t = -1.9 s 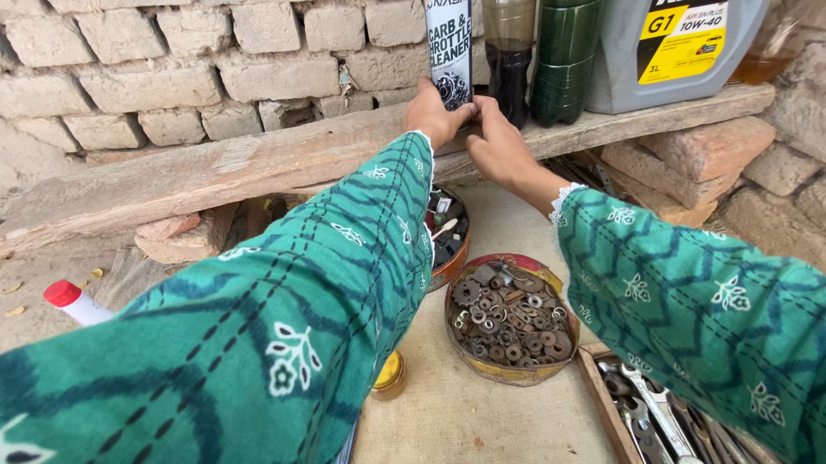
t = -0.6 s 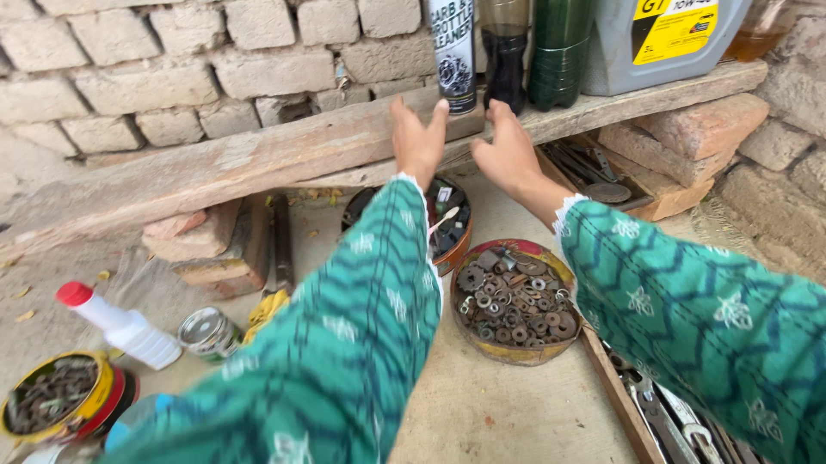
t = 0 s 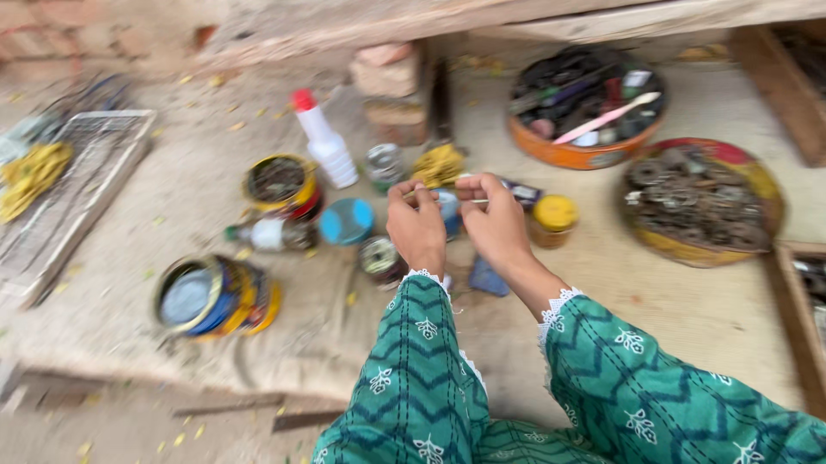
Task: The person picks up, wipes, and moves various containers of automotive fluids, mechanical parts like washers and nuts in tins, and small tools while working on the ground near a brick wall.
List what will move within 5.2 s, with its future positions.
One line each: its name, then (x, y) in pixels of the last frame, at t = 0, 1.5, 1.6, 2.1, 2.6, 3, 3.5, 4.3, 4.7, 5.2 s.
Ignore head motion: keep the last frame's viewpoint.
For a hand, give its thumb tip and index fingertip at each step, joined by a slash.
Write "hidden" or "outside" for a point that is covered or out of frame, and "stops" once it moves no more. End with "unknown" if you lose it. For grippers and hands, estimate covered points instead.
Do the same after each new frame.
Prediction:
white plastic bottle with red cap: (327, 146) (327, 143) (324, 141) (312, 121) (332, 213) (380, 227) (403, 217) (404, 230) (383, 229) (353, 240)
purple spray bottle with white nozzle: (519, 193) (519, 193) (519, 193) (519, 193) (519, 193) (519, 193) (522, 179) (480, 202) (443, 234) (397, 267)
left hand: (420, 185)/(419, 187) (300, 150)/(303, 150) (299, 155)/(303, 155) (310, 139)/(312, 148) (333, 186)/(364, 200) (378, 200)/(416, 220) (375, 188)/(424, 204) (387, 186)/(420, 206) (365, 188)/(403, 200) (342, 203)/(375, 213)
right hand: (467, 203)/(461, 182) (324, 168)/(348, 160) (324, 168)/(349, 156) (307, 138)/(337, 137) (368, 191)/(376, 217) (532, 197)/(535, 179) (540, 200)/(549, 187) (480, 169)/(461, 191) (425, 194)/(419, 217) (360, 236)/(383, 195)

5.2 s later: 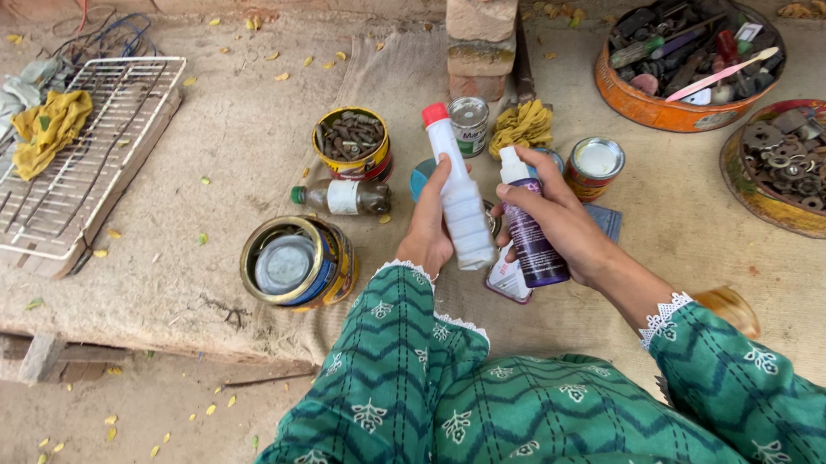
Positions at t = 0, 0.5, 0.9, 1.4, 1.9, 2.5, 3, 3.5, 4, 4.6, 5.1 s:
white plastic bottle with red cap: (460, 197) (499, 193) (564, 226) (576, 235) (571, 234) (566, 235) (572, 222) (560, 180) (540, 144) (521, 140) (541, 127)
purple spray bottle with white nozzle: (532, 226) (595, 266) (677, 273) (691, 266) (673, 266) (675, 271) (701, 280) (719, 190) (614, 197) stops
yellow wiping rag with trailing strip: (521, 126) (521, 126) (521, 126) (521, 126) (521, 126) (521, 126) (521, 126) (521, 126) (521, 126) (522, 130) (576, 154)
left hand: (442, 157)/(469, 168) (494, 147)/(516, 166) (552, 183)/(556, 194) (572, 196)/(548, 198) (566, 195)/(539, 198) (557, 192)/(536, 197) (556, 186)/(537, 182) (538, 141)/(526, 136) (518, 80)/(507, 78) (514, 68)/(515, 69) (544, 87)/(537, 86)
right hand: (504, 190)/(511, 146) (565, 229)/(573, 180) (650, 235)/(637, 188) (668, 236)/(655, 200) (648, 232)/(639, 201) (646, 228)/(646, 196) (675, 238)/(675, 203) (694, 171)/(739, 145) (668, 118)/(686, 111) (521, 147)/(522, 132) (593, 122)/(591, 125)

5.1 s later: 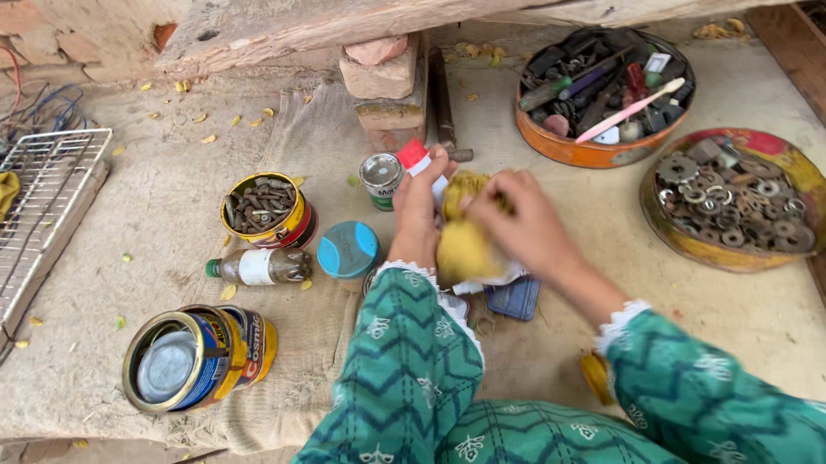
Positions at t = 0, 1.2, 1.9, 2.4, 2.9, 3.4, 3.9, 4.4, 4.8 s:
white plastic bottle with red cap: (445, 193) (502, 314) (486, 338) (477, 313) (479, 334) (485, 342) (460, 316) (512, 298) (528, 301)
yellow wiping rag with trailing strip: (469, 232) (537, 299) (513, 318) (493, 327) (498, 306) (507, 281) (477, 304) (519, 272) (519, 242)
left hand: (440, 154)/(438, 150) (466, 252)/(460, 246) (485, 300)/(482, 266) (482, 291)/(478, 259) (487, 302)/(484, 282) (464, 305)/(463, 286) (459, 295)/(452, 299) (517, 342)/(490, 316) (526, 325)/(541, 324)
right hand: (481, 198)/(484, 198) (539, 274)/(521, 276) (509, 303)/(499, 310) (507, 295)/(508, 284) (509, 311)/(508, 296) (515, 280)/(512, 289) (463, 354)/(481, 305) (495, 260)/(490, 254) (537, 202)/(524, 234)

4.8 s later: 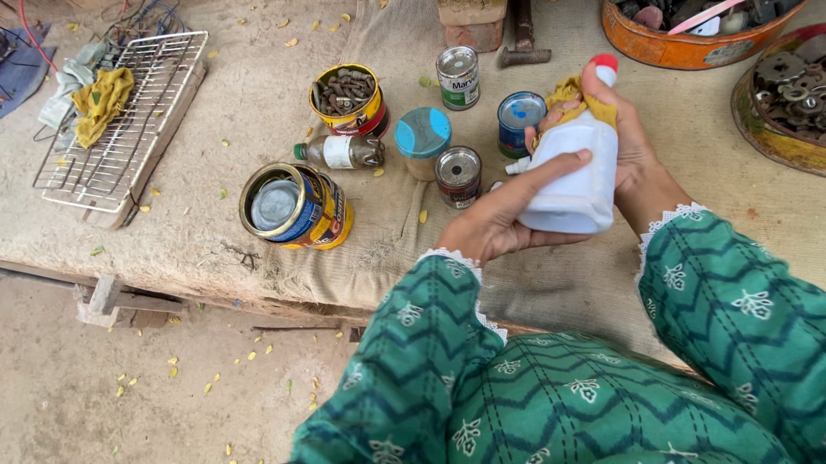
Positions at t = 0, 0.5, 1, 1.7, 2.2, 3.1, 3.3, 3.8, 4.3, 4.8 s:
white plastic bottle with red cap: (576, 157) (553, 189) (569, 174) (523, 164) (521, 179) (514, 160) (507, 177) (529, 171) (534, 170) (580, 153)
yellow wiping rag with trailing strip: (572, 103) (563, 143) (564, 146) (543, 147) (533, 152) (554, 175) (528, 148) (552, 145) (567, 160) (552, 128)
left hand: (575, 159)/(586, 182) (568, 210)/(551, 215) (581, 244)/(520, 189) (509, 128)/(518, 161) (498, 129)/(515, 163) (493, 117)/(513, 128) (482, 130)/(498, 136) (512, 133)/(531, 148) (504, 141)/(556, 165) (560, 164)/(575, 190)
right hand: (593, 62)/(577, 100) (540, 116)/(548, 128) (556, 120)/(568, 129) (539, 118)/(510, 143) (514, 124)/(507, 158) (543, 130)/(513, 151) (517, 135)/(510, 161) (552, 124)/(533, 157) (540, 121)/(520, 149) (585, 114)/(569, 122)

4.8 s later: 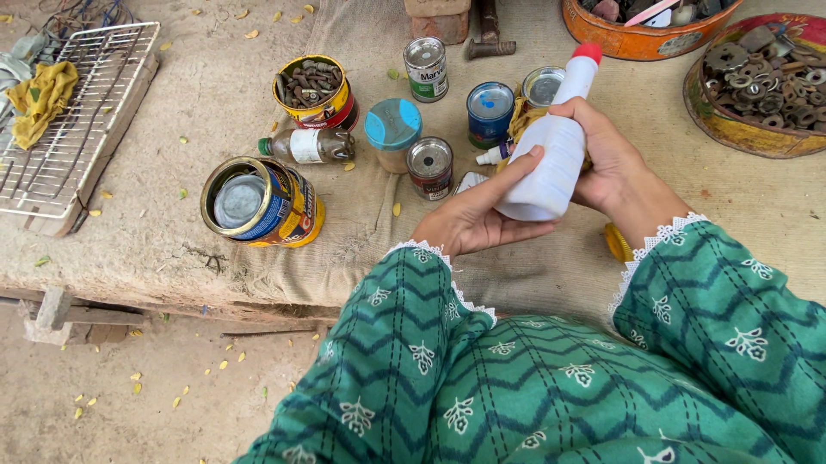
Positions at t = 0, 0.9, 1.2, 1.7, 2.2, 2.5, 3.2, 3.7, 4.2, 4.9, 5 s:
white plastic bottle with red cap: (551, 144) (525, 140) (526, 117) (523, 120) (514, 115) (529, 132) (495, 141) (472, 170) (486, 159) (592, 193) (622, 189)
yellow wiping rag with trailing strip: (524, 121) (555, 135) (561, 102) (552, 116) (561, 142) (555, 149) (532, 181) (501, 132) (553, 196) (641, 149) (668, 145)
left hand: (534, 154)/(548, 181) (540, 138)/(479, 146) (498, 105)/(520, 132) (493, 100)/(521, 147) (479, 96)/(527, 145) (503, 114)/(516, 167) (476, 113)/(491, 130) (448, 120)/(476, 123) (457, 104)/(497, 105) (570, 126)/(585, 154) (599, 122)/(614, 152)
right hand: (555, 107)/(539, 115) (561, 110)/(529, 126) (575, 85)/(520, 92) (519, 101)/(496, 107) (543, 112)/(514, 112) (569, 77)/(516, 102) (522, 113)/(486, 146) (467, 139)/(461, 148) (504, 125)/(477, 168) (614, 138)/(609, 181) (639, 140)/(642, 175)

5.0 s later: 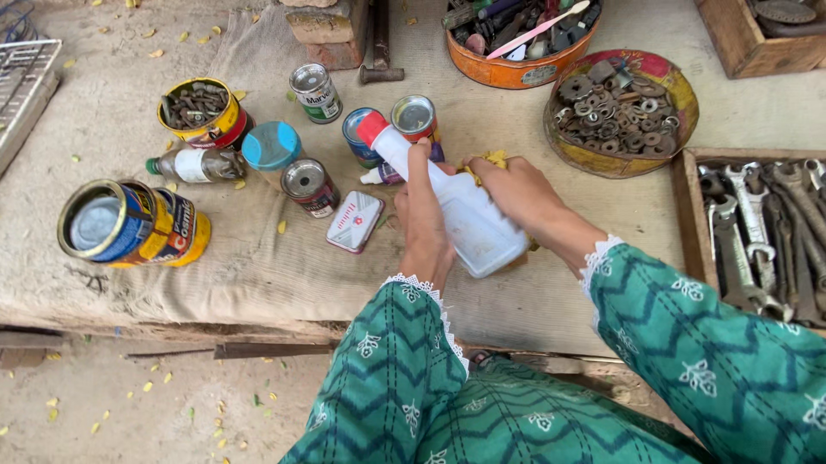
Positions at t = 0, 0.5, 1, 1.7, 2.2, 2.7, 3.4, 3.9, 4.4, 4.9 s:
white plastic bottle with red cap: (454, 206) (515, 160) (492, 71) outside outside outside hidden hidden hidden hidden
purple spray bottle with white nozzle: (392, 171) (392, 171) (392, 171) (392, 171) (392, 171) (392, 171) (392, 171) (392, 171) (392, 171) (387, 140)
yellow wiping rag with trailing strip: (490, 165) (582, 246) (585, 168) (559, 104) stops
amber jar with yellow lid: (496, 246) (496, 246) (496, 246) (496, 246) (496, 246) (496, 246) (496, 246) (524, 240) (455, 196) (243, 186)
left hand: (422, 144)/(450, 171) (481, 72)/(507, 111) outside/(479, 25) outside outside outside (469, 40)/(515, 69) (404, 196)/(423, 205) (444, 172)/(448, 190) (282, 180)/(240, 187)
right hand: (478, 160)/(495, 191) (513, 147)/(488, 194) (533, 140)/(555, 129) outside outside outside (513, 92)/(500, 102) (510, 200)/(514, 197) (463, 160)/(460, 179) (427, 164)/(418, 133)

